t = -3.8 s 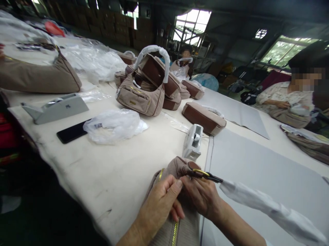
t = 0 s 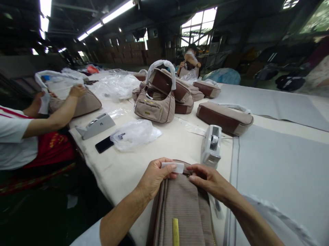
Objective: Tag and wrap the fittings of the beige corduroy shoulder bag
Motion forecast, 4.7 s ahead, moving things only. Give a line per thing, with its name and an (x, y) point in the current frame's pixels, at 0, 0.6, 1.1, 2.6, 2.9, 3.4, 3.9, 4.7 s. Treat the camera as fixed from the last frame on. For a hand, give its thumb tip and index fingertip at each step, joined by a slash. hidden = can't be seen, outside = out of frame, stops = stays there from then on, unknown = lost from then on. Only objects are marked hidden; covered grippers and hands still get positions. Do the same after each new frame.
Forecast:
beige corduroy shoulder bag: (184, 212) (184, 204) (184, 203) (187, 206) (187, 205) (186, 204) (185, 204) (182, 203)
small white wrapping paper strip: (173, 167) (170, 166) (171, 165) (184, 168) (185, 166) (185, 168) (183, 170) (181, 174)
left hand: (179, 166)/(176, 166) (176, 164)/(172, 165) (175, 164)/(174, 165) (191, 169)/(187, 170) (189, 165)/(185, 169) (189, 168)/(187, 169) (186, 170)/(185, 172) (183, 174)/(186, 176)
right hand: (190, 176)/(189, 176) (189, 171)/(188, 176) (188, 175)/(186, 174) (193, 171)/(191, 174) (191, 168)/(193, 174) (191, 170)/(193, 174) stops

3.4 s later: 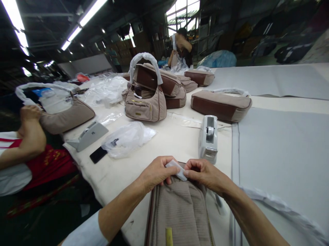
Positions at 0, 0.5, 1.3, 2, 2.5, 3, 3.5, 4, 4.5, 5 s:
beige corduroy shoulder bag: (179, 212) (177, 212) (174, 211) (178, 210) (177, 198) (178, 200) (174, 208) (178, 207) (180, 214) (176, 223)
small white wrapping paper strip: (177, 170) (175, 173) (173, 177) (172, 178) (173, 179) (173, 178) (177, 185) (178, 186) (179, 185) (171, 185)
piece of clear tape: hidden hidden hidden hidden (213, 143) (211, 160) (178, 182) (180, 185) (182, 188) (177, 186)
left hand: (180, 169)/(180, 171) (177, 172)/(177, 174) (174, 177)/(178, 179) (176, 179)/(176, 184) (175, 177)/(173, 184) (174, 178)/(174, 184) (175, 193)/(180, 189) (176, 197)/(182, 193) (172, 190)/(179, 189) (174, 183)/(172, 189)
right hand: (182, 172)/(186, 175) (179, 175)/(183, 177) (180, 172)/(180, 179) (182, 180)/(182, 184) (212, 142)/(215, 145) (207, 157)/(216, 164) (178, 180)/(188, 192) (182, 190)/(185, 195) (186, 198)/(185, 193) (173, 192)/(186, 186)

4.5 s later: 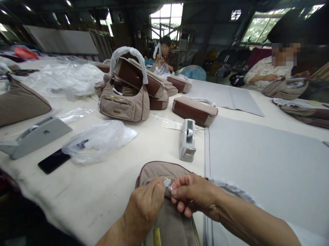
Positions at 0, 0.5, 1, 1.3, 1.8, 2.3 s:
beige corduroy shoulder bag: (169, 212) (165, 222) (160, 224) (159, 223) (157, 222) (160, 220)
small white wrapping paper strip: (167, 184) (159, 186) (154, 187) (156, 184) (166, 187) (176, 190)
piece of clear tape: (169, 187) (165, 186) (158, 187) (159, 184) hidden hidden
left hand: (161, 190)/(167, 188) (162, 183)/(159, 190) (157, 183)/(154, 191) (155, 179)/(157, 178) (152, 176)/(155, 184) (120, 215)/(127, 209)
right hand: (173, 196)/(172, 191) (161, 192)/(171, 185) (154, 191)/(164, 186) (153, 188)/(158, 184) (154, 183)/(152, 183) (181, 208)/(179, 188)

